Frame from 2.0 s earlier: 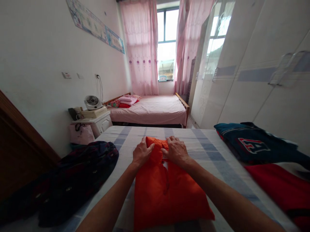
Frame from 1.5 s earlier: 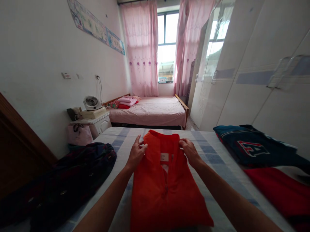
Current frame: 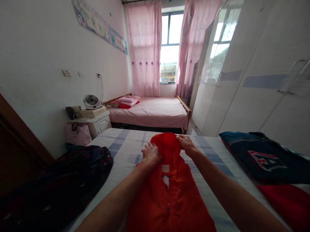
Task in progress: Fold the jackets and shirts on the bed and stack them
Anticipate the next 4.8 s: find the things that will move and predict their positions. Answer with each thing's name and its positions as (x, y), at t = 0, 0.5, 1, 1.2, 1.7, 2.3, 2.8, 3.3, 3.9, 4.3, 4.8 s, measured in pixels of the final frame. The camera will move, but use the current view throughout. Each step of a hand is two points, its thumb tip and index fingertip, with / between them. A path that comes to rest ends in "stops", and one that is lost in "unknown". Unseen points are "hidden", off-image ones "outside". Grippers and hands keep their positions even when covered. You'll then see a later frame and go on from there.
orange zip jacket: (168, 192) (166, 192) (167, 192) (168, 192) (168, 191) (168, 191) (167, 215) (169, 204) (169, 202) (170, 205) outside
left hand: (161, 153)/(157, 146) (147, 141)/(145, 139) (152, 140)/(151, 141) (153, 139)/(153, 144) (161, 142)/(159, 138) (152, 152)/(154, 143) (135, 189)/(146, 172) (148, 169)/(145, 160) (153, 165)/(152, 170) (153, 168)/(156, 148) outside/(148, 205)
right hand: (175, 136)/(174, 140) (177, 136)/(175, 140) (165, 146)/(169, 139) (161, 150)/(163, 151) (163, 144)/(162, 139) (165, 137)/(165, 134) (177, 194)/(168, 189) (168, 141)/(167, 137) (176, 154)/(178, 159) (178, 161)/(174, 158) outside

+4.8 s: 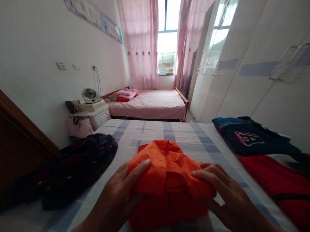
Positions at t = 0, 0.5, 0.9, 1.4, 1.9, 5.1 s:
orange zip jacket: (168, 180) (173, 208) (167, 174) (169, 175) (165, 177) outside
left hand: (141, 185)/(149, 161) outside/(147, 229) (146, 142)/(143, 143) (162, 168)/(157, 150) (158, 167)/(153, 152) (197, 162)/(196, 158)
right hand: (203, 190)/(193, 176) outside (175, 142)/(175, 141) (168, 152)/(166, 140) (165, 156)/(165, 146) outside

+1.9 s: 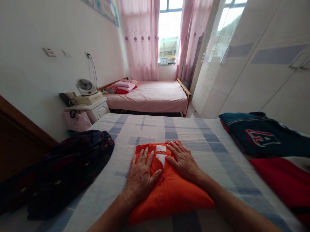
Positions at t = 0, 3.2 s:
orange zip jacket: (167, 182) outside
left hand: (159, 169)/(154, 152) (203, 165)/(201, 159)

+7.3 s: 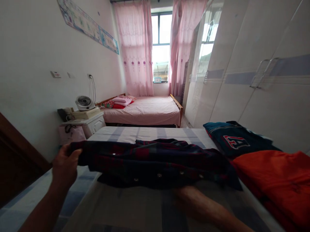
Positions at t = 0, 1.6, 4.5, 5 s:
dark navy and red patterned shirt: hidden (161, 189) (158, 185) (155, 184)

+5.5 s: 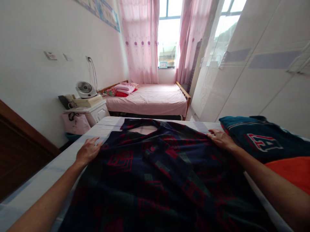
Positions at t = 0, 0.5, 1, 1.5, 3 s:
dark navy and red patterned shirt: (157, 175) (152, 169) (153, 167) (154, 161) (158, 176)
left hand: (103, 142)/(103, 140) (116, 137)/(117, 139) (112, 140)/(112, 142) (106, 112)/(105, 113) outside/(108, 218)
right hand: (208, 134)/(208, 132) (184, 127)/(184, 127) (187, 125)/(185, 125) (195, 111)/(194, 111) (256, 225)/(231, 202)

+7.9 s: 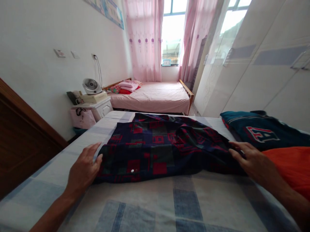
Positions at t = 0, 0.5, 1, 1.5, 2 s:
dark navy and red patterned shirt: (162, 148) (164, 150) (163, 148) (170, 148) (167, 149)
left hand: (104, 155)/(103, 143) (120, 152)/(119, 144) (177, 132)/(176, 129) (174, 115)/(177, 113) (153, 129)/(155, 125)

